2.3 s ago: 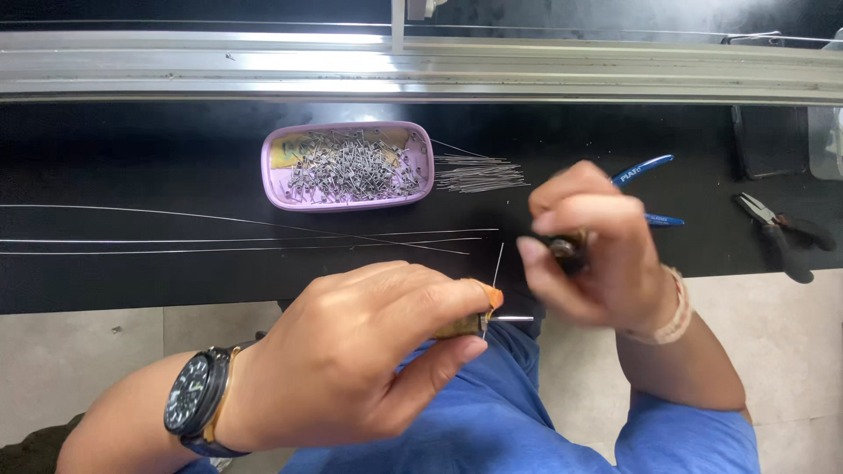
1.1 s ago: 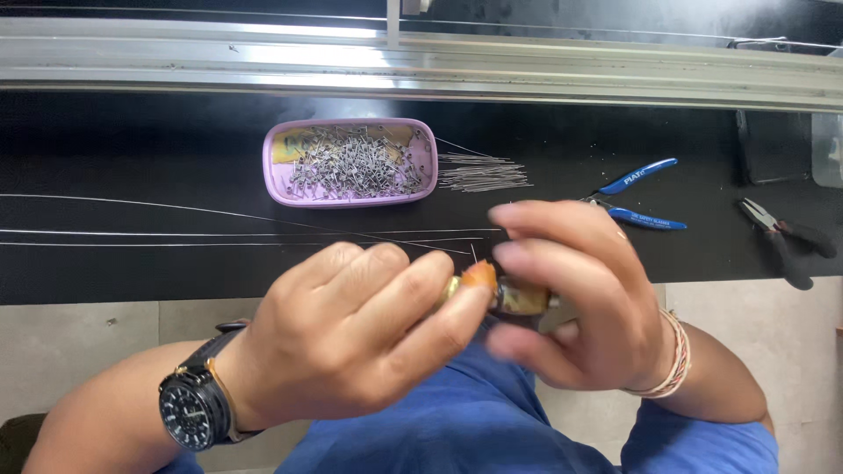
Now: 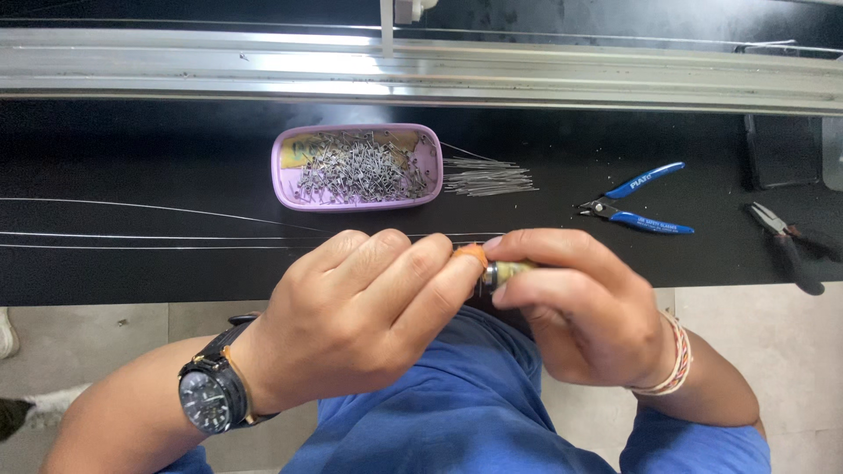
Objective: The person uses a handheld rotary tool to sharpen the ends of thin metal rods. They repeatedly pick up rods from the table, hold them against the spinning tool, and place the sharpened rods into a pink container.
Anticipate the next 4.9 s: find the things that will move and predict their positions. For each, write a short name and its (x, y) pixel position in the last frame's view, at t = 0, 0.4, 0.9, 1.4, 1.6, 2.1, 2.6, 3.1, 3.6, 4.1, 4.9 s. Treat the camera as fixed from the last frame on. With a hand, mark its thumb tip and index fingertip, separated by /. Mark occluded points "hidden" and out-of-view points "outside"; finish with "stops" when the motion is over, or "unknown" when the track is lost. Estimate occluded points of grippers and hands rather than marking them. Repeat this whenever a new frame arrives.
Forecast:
wooden-handled tool with thin metal pin: (450, 273) (444, 266) (321, 208) (387, 254) (393, 266) (456, 315) (467, 335) (474, 331) (463, 314) (456, 310) (447, 276)
wooden-handled twisting tool with metal collar: (511, 274) (521, 259) (547, 199) (558, 201) (576, 200) (578, 235) (576, 253) (569, 283) (562, 314) (524, 303) (509, 286)
short thin metal rod: (479, 280) (469, 256) hidden hidden hidden hidden hidden hidden hidden hidden hidden
short thin metal rod: hidden hidden hidden hidden hidden (502, 270) (502, 279) (495, 279) (479, 264) (477, 264) (470, 252)
left hand: (465, 280)/(470, 259) (460, 278)/(448, 254) (301, 200)/(378, 167) (408, 263)/(420, 202) (424, 283)/(429, 218) (477, 345)/(492, 283) (483, 348)/(495, 313) (485, 342)/(492, 311) (471, 328)/(476, 286) (468, 328)/(472, 281) (459, 284)/(467, 271)
right hand: (536, 301)/(500, 293) (517, 273)/(511, 230) (519, 192)/(516, 184) (529, 178)/(523, 182) (533, 172)/(529, 177) (540, 242)/(500, 260) (535, 264)/(499, 276) (526, 269)/(509, 270) (551, 344)/(548, 296) (514, 342)/(533, 311) (495, 313)/(510, 290)

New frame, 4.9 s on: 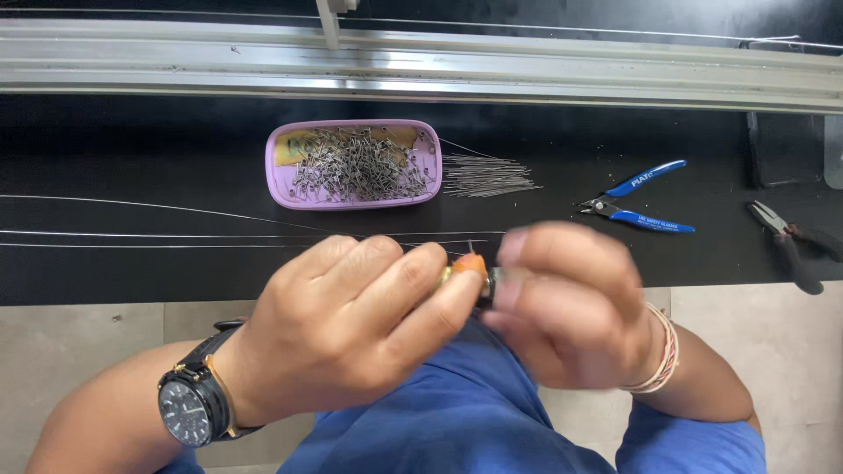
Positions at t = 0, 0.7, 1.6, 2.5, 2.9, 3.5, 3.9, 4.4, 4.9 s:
wooden-handled tool with thin metal pin: (448, 278) (451, 266) (377, 233) (362, 229) (420, 289) (464, 322) (462, 317) (453, 309) (451, 306)
wooden-handled twisting tool with metal collar: (511, 287) (514, 275) (550, 195) (567, 200) (566, 221) (562, 265) (553, 304) (549, 307) (516, 298)
short thin metal rod: hidden hidden hidden hidden (507, 268) (487, 266) (479, 261) stops
left hand: (460, 286)/(468, 272) (473, 272)/(474, 255) (396, 232)/(410, 231) (379, 230)/(378, 164) (451, 320)/(461, 246) (471, 339)/(483, 301) (470, 328)/(478, 290) (468, 324)/(470, 285) (468, 323)/(468, 280)
right hand: (496, 314)/(513, 292) (540, 288)/(504, 252) (549, 201)/(535, 179) (526, 174)/(520, 174) (542, 225)/(528, 227) (536, 266)/(555, 249) (561, 300)/(543, 264) (545, 333)/(546, 291) (508, 329)/(516, 269)

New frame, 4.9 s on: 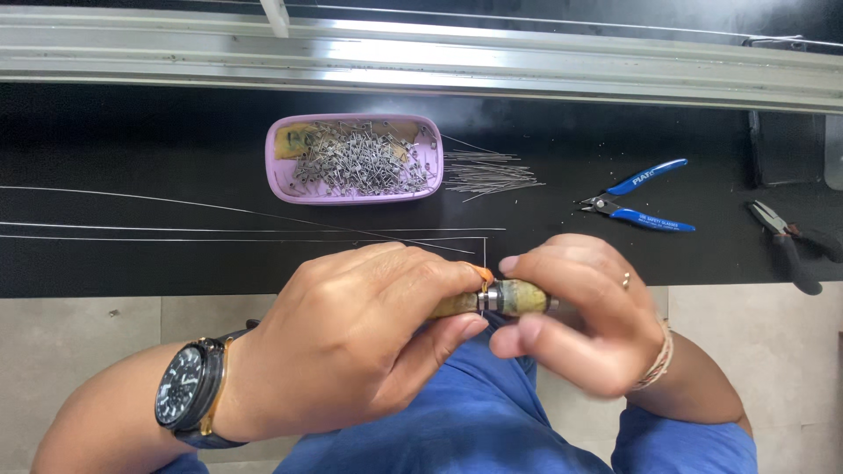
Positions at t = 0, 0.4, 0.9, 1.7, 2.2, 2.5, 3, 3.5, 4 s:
wooden-handled tool with thin metal pin: (456, 305) (465, 291) (460, 272) (460, 271) (385, 237) (311, 204) (382, 253) (406, 269) (460, 313)
wooden-handled twisting tool with metal collar: (519, 298) (523, 295) (524, 281) (512, 274) (556, 211) (556, 201) (548, 201) (586, 208) hidden
short thin metal rod: (485, 261) (489, 253) (494, 244) hidden hidden hidden hidden hidden hidden
left hand: (473, 322)/(473, 279) (474, 302)/(495, 265) (488, 280)/(480, 275) (479, 269)/(472, 255) (412, 238)/(415, 238) (290, 197)/(373, 162) (407, 263)/(410, 201) (438, 287)/(442, 221) (482, 340)/(499, 283)
right hand: (510, 329)/(520, 269) (560, 299)/(518, 297) (552, 298)/(512, 258) (536, 293)/(509, 291) (555, 217)/(540, 193) (525, 188)/(523, 171) (518, 184)/(513, 184) (529, 176)/(526, 175) (541, 240)/(507, 261)

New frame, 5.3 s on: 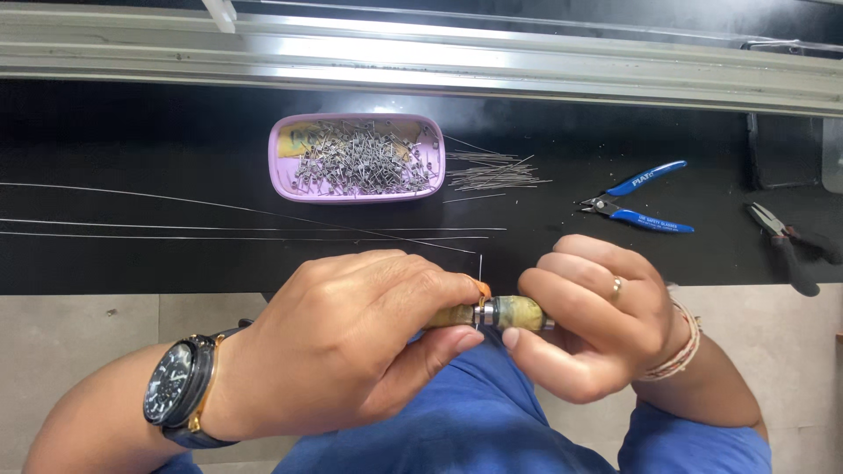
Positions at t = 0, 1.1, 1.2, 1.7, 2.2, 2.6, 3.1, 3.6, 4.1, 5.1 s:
wooden-handled tool with thin metal pin: (453, 316) (458, 266) (459, 265) (456, 273) (362, 233) (277, 212) (410, 288) (470, 338) (469, 313) (446, 276)
wooden-handled twisting tool with metal collar: (518, 313) (515, 276) (516, 276) (515, 277) (557, 205) (552, 198) (612, 204) (584, 254) (552, 309) (507, 281)
short thin metal rod: hidden hidden hidden hidden hidden hidden (516, 224) (514, 285) (484, 260) (483, 318)
left hand: (476, 337)/(474, 291) (469, 272)/(476, 258) (477, 274)/(478, 255) (473, 260)/(462, 255) (372, 231)/(396, 230) (298, 195)/(332, 156) (443, 313)/(452, 236) (489, 355)/(508, 316) (475, 323)/(480, 285) (463, 284)/(458, 285)
right hand: (512, 314)/(521, 338) (519, 311)/(505, 305) (538, 304)/(505, 307) (534, 297)/(508, 259) (541, 211)/(536, 186) (528, 181)/(522, 183) (555, 189)/(557, 196) (527, 237)/(518, 252) (545, 328)/(540, 273) (530, 305)/(503, 284)

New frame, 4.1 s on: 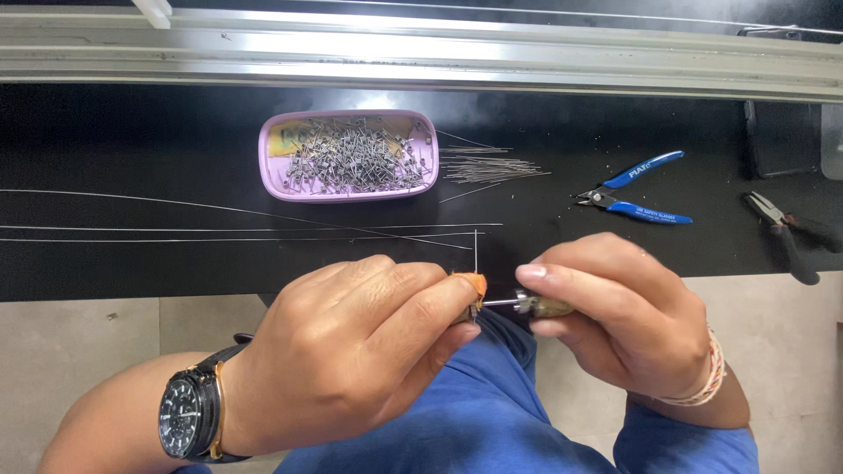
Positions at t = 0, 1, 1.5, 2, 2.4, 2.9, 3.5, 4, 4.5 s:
wooden-handled tool with thin metal pin: (461, 313) (436, 277) (444, 271) (439, 276) (318, 232) (302, 229) (448, 313) (469, 329) (467, 333)
wooden-handled twisting tool with metal collar: (547, 307) (500, 280) (511, 278) (508, 276) (527, 190) (538, 192) hidden hidden hidden
short thin metal rod: (476, 259) (474, 319) hidden hidden hidden hidden hidden hidden hidden
left hand: (467, 324)/(472, 285) (454, 284)/(448, 286) (470, 274)/(470, 261) (456, 279)/(451, 270) (335, 229)/(360, 224) (312, 235)/(318, 187) (472, 341)/(485, 283) (477, 340)/(491, 316) (484, 351)/(492, 313)
right hand: (540, 326)/(533, 270) (524, 303)/(496, 282) (541, 288)/(498, 255) (535, 290)/(491, 266) (507, 196)/(505, 169) (508, 168)/(500, 174) (541, 253)/(495, 276) (519, 269)/(493, 278) (517, 268)/(494, 274)

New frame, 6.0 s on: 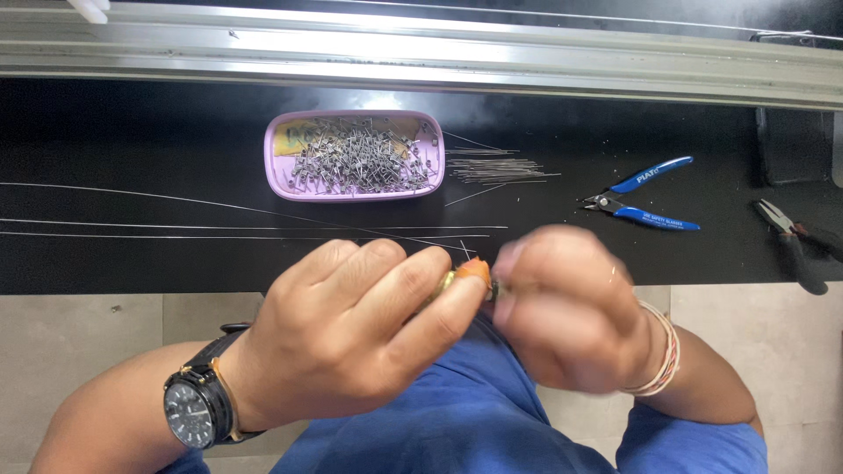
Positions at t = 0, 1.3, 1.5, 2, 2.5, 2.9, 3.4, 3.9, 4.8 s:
wooden-handled tool with thin metal pin: (447, 282) (431, 266) (347, 239) (296, 228) (436, 325) (454, 334) (450, 317) (452, 305) (441, 273)
wooden-handled twisting tool with metal collar: (507, 287) (506, 260) (557, 204) (565, 192) (590, 236) (561, 278) (528, 310) (519, 307) (508, 280)
short thin metal rod: hidden hidden hidden hidden (499, 278) (488, 276) (473, 261) (470, 272) hidden
left hand: (457, 299)/(474, 277) (441, 277)/(434, 250) (360, 239)/(385, 234) (314, 233)/(308, 170) (466, 360)/(481, 286) (469, 349)/(478, 313) (461, 332)/(466, 292) (486, 301)/(484, 295) (463, 285)/(464, 263)
right hand: (510, 323)/(505, 305) (503, 277)/(496, 231) (552, 211)/(542, 182) (533, 168)/(528, 171) (537, 247)/(503, 258) (519, 274)/(521, 257) (525, 336)/(520, 278) (548, 303)/(534, 329) (542, 290)/(491, 263)

